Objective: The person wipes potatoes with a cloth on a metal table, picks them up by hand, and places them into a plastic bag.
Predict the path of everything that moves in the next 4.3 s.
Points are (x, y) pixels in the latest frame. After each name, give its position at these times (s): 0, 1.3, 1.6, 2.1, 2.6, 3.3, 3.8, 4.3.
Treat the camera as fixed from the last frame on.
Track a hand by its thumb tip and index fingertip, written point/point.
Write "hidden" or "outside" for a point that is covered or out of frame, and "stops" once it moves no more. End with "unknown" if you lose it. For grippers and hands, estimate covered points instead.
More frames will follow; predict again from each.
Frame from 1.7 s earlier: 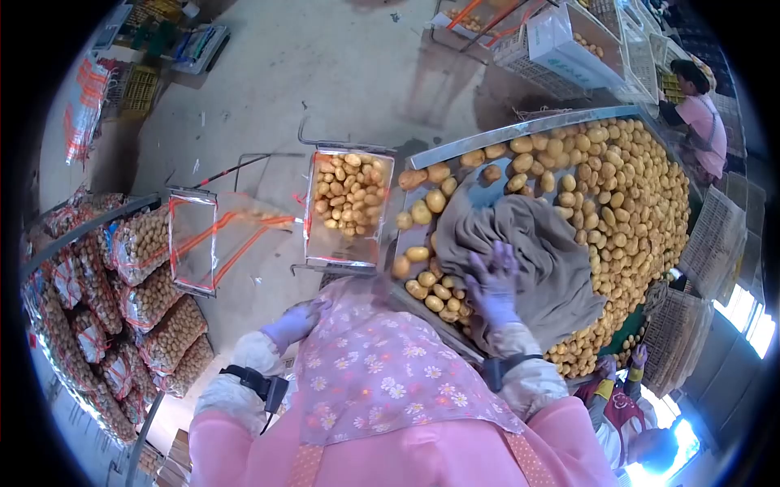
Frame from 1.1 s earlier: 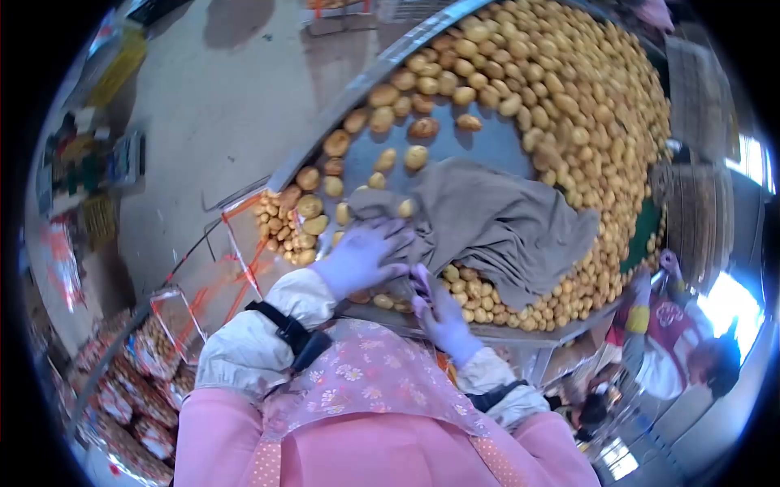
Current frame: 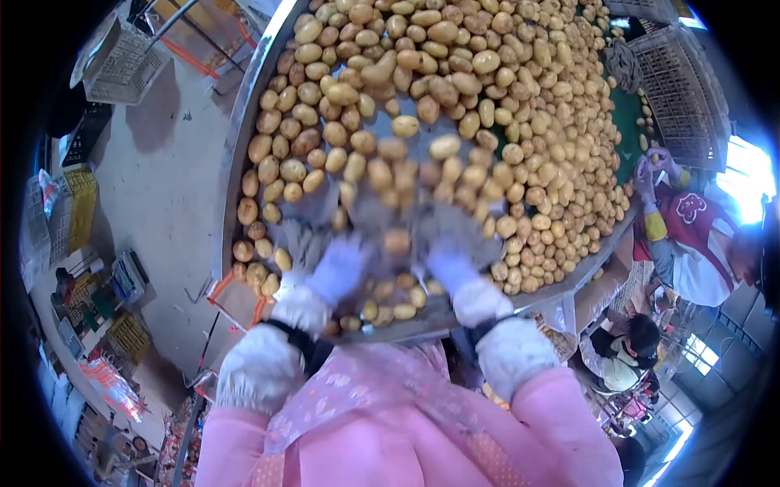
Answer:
gray cloth: (390, 237) (425, 61) (423, 134) (417, 206) (401, 232) outside (498, 47) (466, 75)
left hand: (371, 265)/(372, 252) (395, 69)/(400, 54) (396, 120)/(408, 102) (393, 235)/(395, 221) (376, 251)/(380, 238) outside (470, 50)/(480, 32) (433, 109)/(429, 101)
right hand: (415, 260)/(421, 242) (442, 89)/(445, 52) (435, 169)/(438, 149) (430, 207)/(434, 187) (435, 241)/(436, 231) outside (522, 81)/(523, 61) (476, 83)/(477, 63)

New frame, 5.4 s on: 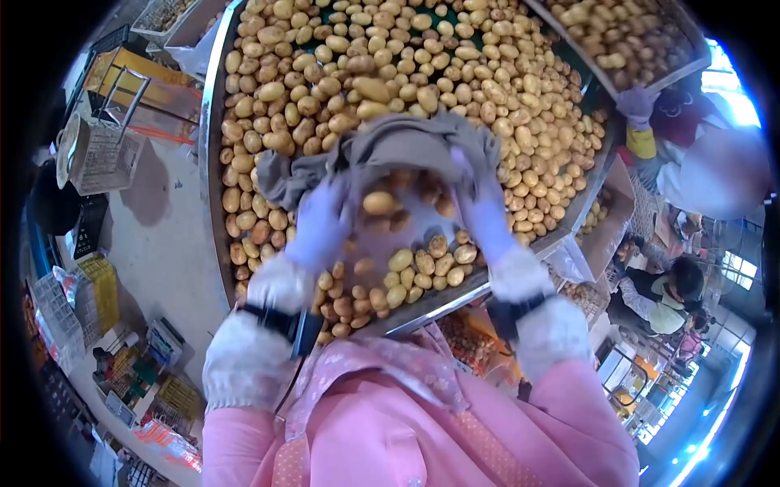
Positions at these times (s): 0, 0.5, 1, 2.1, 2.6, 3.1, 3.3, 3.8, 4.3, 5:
gray cloth: (390, 149) (395, 224) outside (284, 35) (260, 31) stops
left hand: (357, 226)/(361, 197) (338, 259)/(344, 242) (299, 127)/(244, 82) (241, 56)/(245, 52) (212, 160)/(202, 143) (302, 297)/(288, 271) (293, 273)/(284, 254) (353, 273)/(356, 259) (382, 297)/(388, 280) (279, 291)/(277, 271)
right hand: (447, 197)/(451, 174) (487, 223)/(472, 191) unknown

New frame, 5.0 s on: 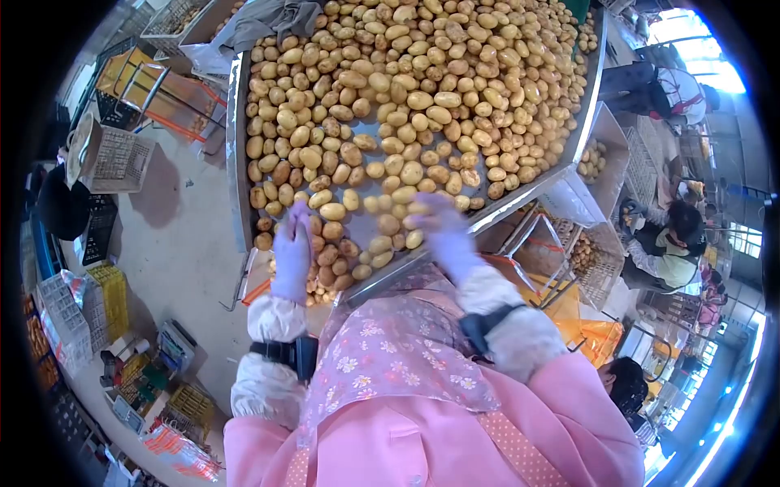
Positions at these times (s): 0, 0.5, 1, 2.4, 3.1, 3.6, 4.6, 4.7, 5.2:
yellow potato: hidden hidden hidden hidden hidden hidden hidden (384, 213) (444, 200)
left hand: (300, 218)/(297, 203) (354, 239)/(350, 213) (372, 265)/(379, 251) (418, 256)/(429, 227) (312, 252)/(304, 235) (299, 213)/(282, 188) (336, 248)/(329, 225) (375, 244)/(369, 216) (313, 228)/(311, 214)
right hand: (426, 221)/(427, 206) (424, 241)/(416, 232) (402, 220)/(407, 201) (524, 244)/(512, 240) (369, 200)/(368, 194) (483, 217)/(480, 203) (352, 213)/(346, 211) (381, 209)/(375, 210) (433, 205)/(439, 186)

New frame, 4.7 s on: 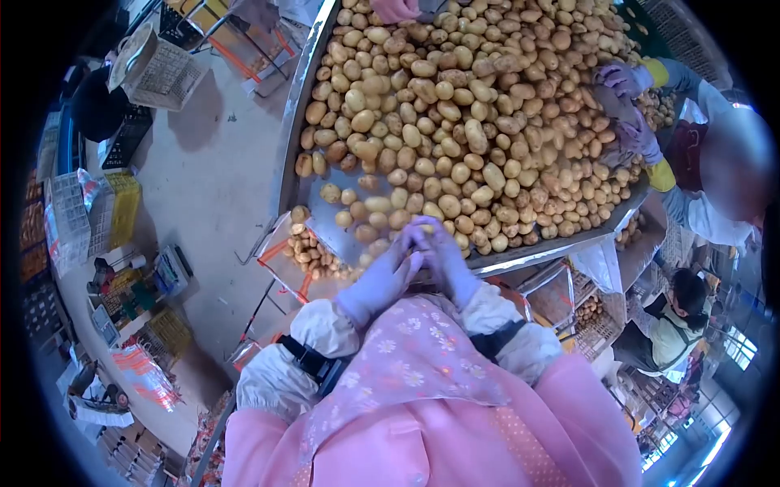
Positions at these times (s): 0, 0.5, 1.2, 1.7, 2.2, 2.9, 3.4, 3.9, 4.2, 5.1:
yellow potato: (427, 229) (487, 233) hidden hidden hidden hidden hidden hidden hidden hidden
left hand: (411, 259)/(413, 230) (351, 216)/(353, 202) (335, 171)/(337, 144) (330, 190)/(326, 179) (415, 210)/(428, 199) (376, 262)/(387, 250) (327, 241)/(319, 221) (363, 231)/(354, 212) (371, 168)/(380, 136) (439, 218)/(456, 203)
right hand: (426, 225)/(419, 222) (475, 235)/(486, 218) (387, 222)/(377, 194) (409, 226)/(402, 199) (611, 315)/(623, 311) (556, 275)/(576, 260) (438, 180)/(439, 146) (453, 229)/(452, 207) (521, 224)/(520, 216) (500, 211)/(497, 202)

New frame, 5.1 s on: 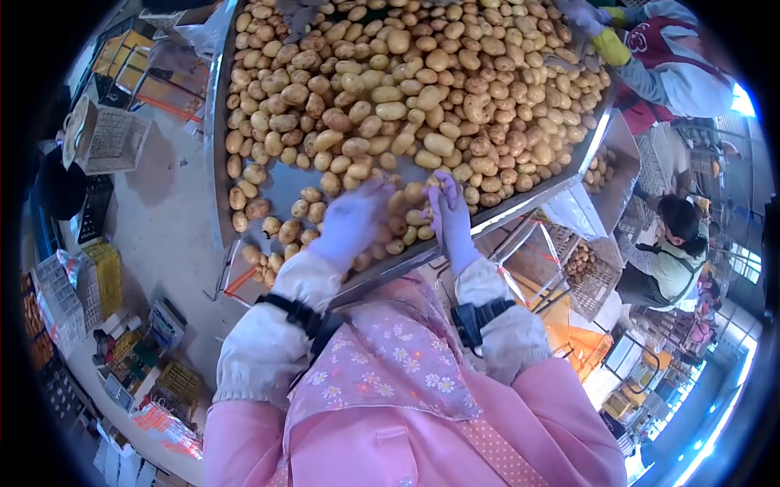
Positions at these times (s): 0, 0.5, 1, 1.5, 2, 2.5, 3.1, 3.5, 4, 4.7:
yellow potato: hidden hidden hidden hidden (252, 233) (263, 245) hidden hidden hidden hidden
left hand: (370, 210)/(384, 189) (377, 197)/(386, 199) (366, 268)/(370, 247) (340, 252)/(349, 224) (257, 226)/(247, 230) (275, 243)/(263, 230) (253, 225)/(249, 233) (163, 254)/(162, 253) (349, 227)/(352, 205) (296, 207)/(287, 177)
right hand: (434, 184)/(431, 175) (576, 275)/(583, 269) (493, 238)/(493, 225) (368, 228)/(357, 195) (332, 160)/(341, 116) (296, 210)/(293, 191) (308, 239)/(292, 221) (393, 147)/(389, 117) (385, 159)/(386, 145) (373, 224)/(359, 194)

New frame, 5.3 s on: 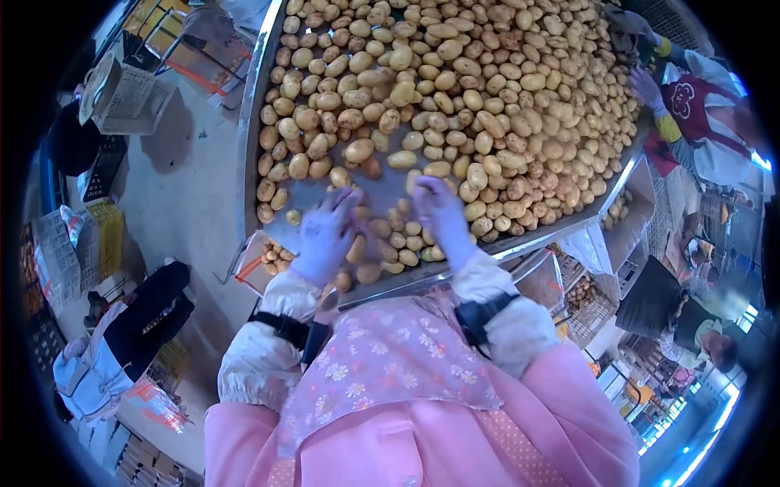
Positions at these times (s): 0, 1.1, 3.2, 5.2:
left hand: (348, 217)/(355, 194) (360, 168)/(359, 149) (370, 305)/(377, 276) (403, 186)/(418, 168)
right hand: (418, 193)/(418, 183) (535, 270)/(530, 253) (551, 294)/(550, 286) (531, 251)/(533, 240)

